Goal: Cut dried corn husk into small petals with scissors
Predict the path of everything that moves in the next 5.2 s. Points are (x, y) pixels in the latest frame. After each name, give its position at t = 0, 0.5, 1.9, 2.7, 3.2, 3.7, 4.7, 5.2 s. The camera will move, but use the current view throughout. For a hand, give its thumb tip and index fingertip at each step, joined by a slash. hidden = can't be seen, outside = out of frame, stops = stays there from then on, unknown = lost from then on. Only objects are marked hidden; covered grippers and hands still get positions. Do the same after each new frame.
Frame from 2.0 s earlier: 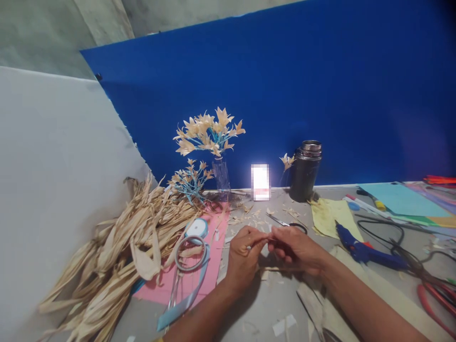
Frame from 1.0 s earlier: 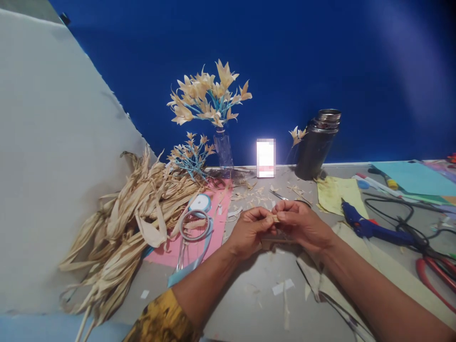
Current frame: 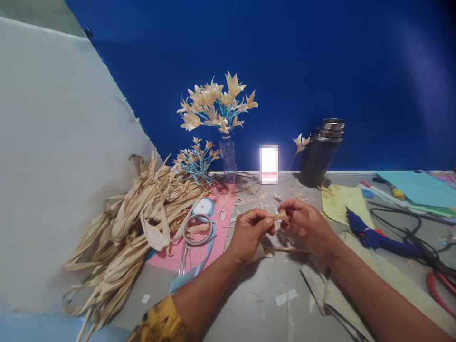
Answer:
small corn husk petal piece: (279, 218) (276, 224) (278, 226) (274, 221) (275, 226) stops
left hand: (275, 219)/(271, 221) (272, 216)/(271, 225) (278, 223)/(272, 227) (270, 214)/(266, 223) (282, 227)/(275, 233) (275, 222)/(275, 227) (282, 228)/(276, 232) (281, 228)/(275, 233)
right hand: (286, 213)/(285, 211) (283, 220)/(278, 225) (283, 218)/(279, 221) (289, 208)/(283, 208) (274, 225)/(277, 221) (282, 220)/(283, 219) (281, 222)/(279, 219) (278, 226)/(278, 222)

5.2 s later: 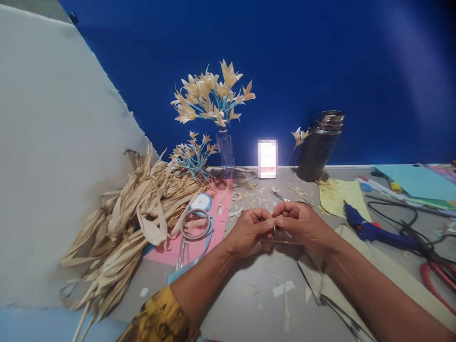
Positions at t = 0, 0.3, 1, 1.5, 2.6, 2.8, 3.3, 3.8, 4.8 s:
black-handled scissors: (286, 199) (286, 199) (286, 199) (292, 205) (271, 211) (272, 208) (271, 204) (273, 206) (273, 211)
small corn husk petal piece: (274, 222) (278, 219) (271, 220) (262, 215) (257, 205) (262, 192) (263, 193) (264, 193) (257, 197)
left hand: (277, 222)/(271, 226) (275, 221)/(270, 225) (272, 216)/(267, 220) (266, 214)/(256, 214) (258, 200)/(253, 204) (264, 193)/(259, 197) (266, 193)/(261, 197) (267, 193)/(261, 197) (259, 197)/(253, 200)
right hand: (275, 220)/(275, 216) (284, 208)/(279, 210) (268, 217)/(272, 213) (303, 211)/(304, 211) (272, 218)/(268, 230) (272, 217)/(271, 229) (268, 218)/(276, 229) (268, 219)/(279, 230) (270, 222)/(280, 234)

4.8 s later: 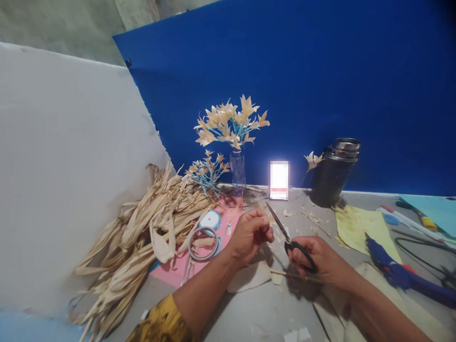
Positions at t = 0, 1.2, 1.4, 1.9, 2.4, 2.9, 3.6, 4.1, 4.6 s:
black-handled scissors: (289, 242) (289, 250) (290, 247) (303, 228) (303, 227) (285, 241) (285, 242) (286, 241) (292, 241)
small corn husk petal piece: (270, 221) (266, 224) (267, 223) (286, 243) (284, 233) (275, 218) (271, 218) (271, 217) (278, 226)
left hand: (273, 222)/(265, 224) (273, 232)/(262, 231) (273, 230)/(262, 229) (292, 241)/(280, 241) (291, 235)/(283, 238) (279, 225)/(272, 226) (279, 222)/(270, 228) (276, 221)/(268, 225) (279, 229)/(270, 232)
right hand: (284, 251)/(295, 265) (286, 267)/(303, 273) (288, 262)/(306, 273) (286, 246)/(288, 236) (283, 238)/(289, 237) (280, 250)/(285, 264) (277, 252)/(293, 267) (279, 252)/(296, 267) (291, 247)/(290, 265)

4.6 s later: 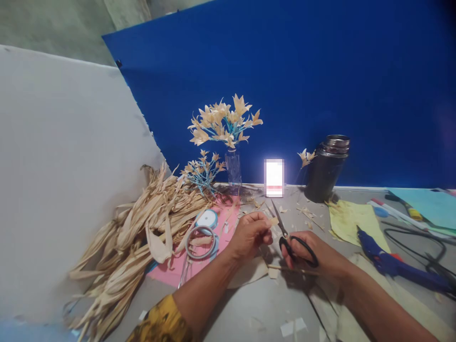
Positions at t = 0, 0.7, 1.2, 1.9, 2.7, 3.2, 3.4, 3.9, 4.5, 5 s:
black-handled scissors: (286, 236) (290, 250) (290, 246) (291, 240) (309, 216) (306, 217) (290, 226) (281, 237) (282, 238) (289, 228)
small corn husk petal piece: (273, 221) (267, 229) (264, 220) (266, 218) (288, 229) (286, 231) (279, 227) (271, 218) (271, 219) (271, 223)
left hand: (274, 224)/(265, 228) (267, 232)/(265, 227) (265, 220)/(259, 221) (266, 215)/(259, 218) (288, 236)/(279, 234) (289, 235)/(281, 234) (279, 225)/(273, 225) (273, 220)/(267, 222) stops
right hand: (284, 241)/(285, 259) (291, 266)/(297, 276) (289, 261)/(301, 270) (288, 251)/(305, 263) (285, 229)/(291, 224) (284, 229)/(290, 227) (279, 235)/(286, 244) (273, 248)/(288, 258) (276, 249)/(291, 259) (279, 238)/(286, 247)

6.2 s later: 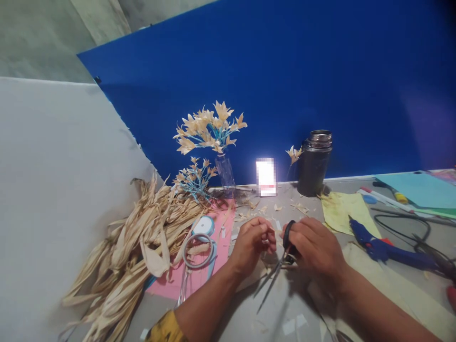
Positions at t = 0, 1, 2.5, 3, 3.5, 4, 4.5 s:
black-handled scissors: (283, 256) (297, 221) (301, 217) (298, 217) stops
left hand: (272, 226)/(272, 231) (274, 227)/(273, 241) (274, 239)/(281, 236) (283, 243)/(279, 237) (277, 235)/(278, 235) (269, 232)/(278, 237) (278, 234)/(275, 238)
right hand: (286, 239)/(284, 247) (280, 233)/(285, 228) (279, 239)/(285, 231) (275, 233)/(283, 229) (273, 233)/(282, 230) (276, 234)/(282, 232) (275, 236)/(282, 229)

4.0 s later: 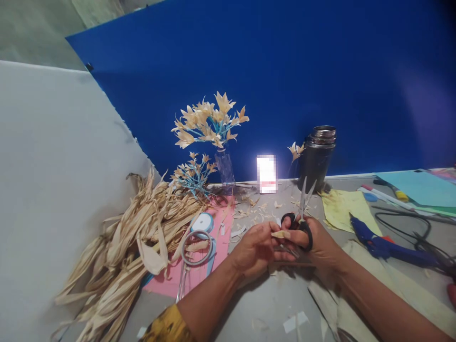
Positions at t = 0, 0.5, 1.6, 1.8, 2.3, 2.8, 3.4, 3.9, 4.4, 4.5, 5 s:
black-handled scissors: (300, 218) (300, 217) (308, 210) (301, 214) (301, 211) (324, 200) (319, 201) (300, 212) (303, 208) (301, 209) (297, 213)
small corn husk petal piece: (279, 235) (282, 233) (278, 229) (283, 236) (283, 227) (286, 213) (281, 207) stops
left hand: (272, 230)/(280, 234) (281, 232)/(277, 235) (279, 228)/(277, 236) (283, 232)/(278, 237) (280, 229)/(274, 230) (288, 210)/(284, 213) (270, 194)/(268, 198) (251, 269)/(252, 269) (242, 237)/(245, 236) (252, 232)/(252, 229) (257, 221)/(257, 224)
right hand: (278, 232)/(284, 230) (277, 234)/(284, 227) (289, 227)/(290, 225) (281, 232)/(285, 224) (281, 227)/(286, 222) (308, 196)/(309, 208) (304, 198)/(305, 210) (286, 214)/(296, 226) (290, 212)/(303, 222) (289, 213)/(305, 225) (286, 220)/(298, 227)

